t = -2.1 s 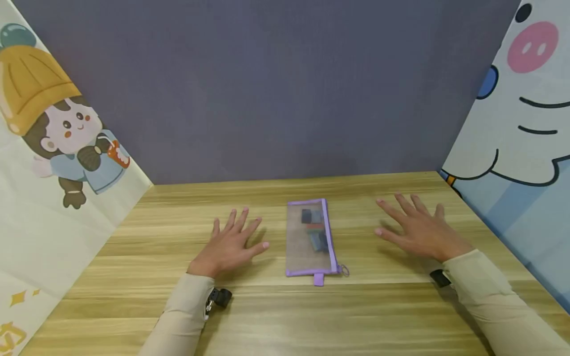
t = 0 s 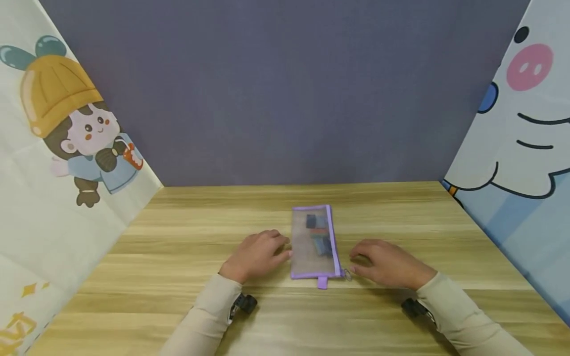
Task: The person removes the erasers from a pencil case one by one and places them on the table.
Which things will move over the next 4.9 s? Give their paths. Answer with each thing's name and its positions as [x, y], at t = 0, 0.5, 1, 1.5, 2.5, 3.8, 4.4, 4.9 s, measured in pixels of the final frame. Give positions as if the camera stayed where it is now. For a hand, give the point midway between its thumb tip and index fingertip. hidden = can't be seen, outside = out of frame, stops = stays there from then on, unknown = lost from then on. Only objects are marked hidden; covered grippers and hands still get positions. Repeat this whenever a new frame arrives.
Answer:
left hand: [293, 250] [300, 259] [310, 267] [320, 274] [332, 283] stops
right hand: [353, 264] [350, 275] [346, 278] [347, 280] [348, 275] stops

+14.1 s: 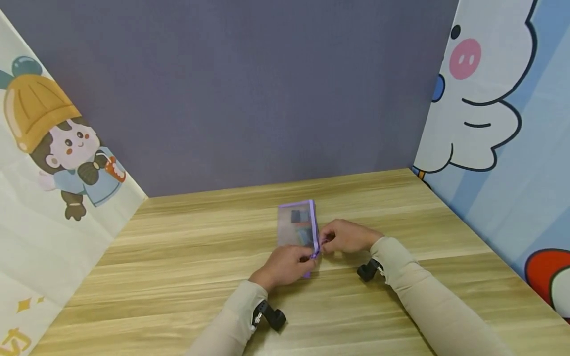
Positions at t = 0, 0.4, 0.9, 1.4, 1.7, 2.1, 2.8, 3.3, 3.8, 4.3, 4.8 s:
right hand: [325, 253] [324, 250] [324, 244] [323, 243] [324, 242] [324, 244] [321, 241] stops

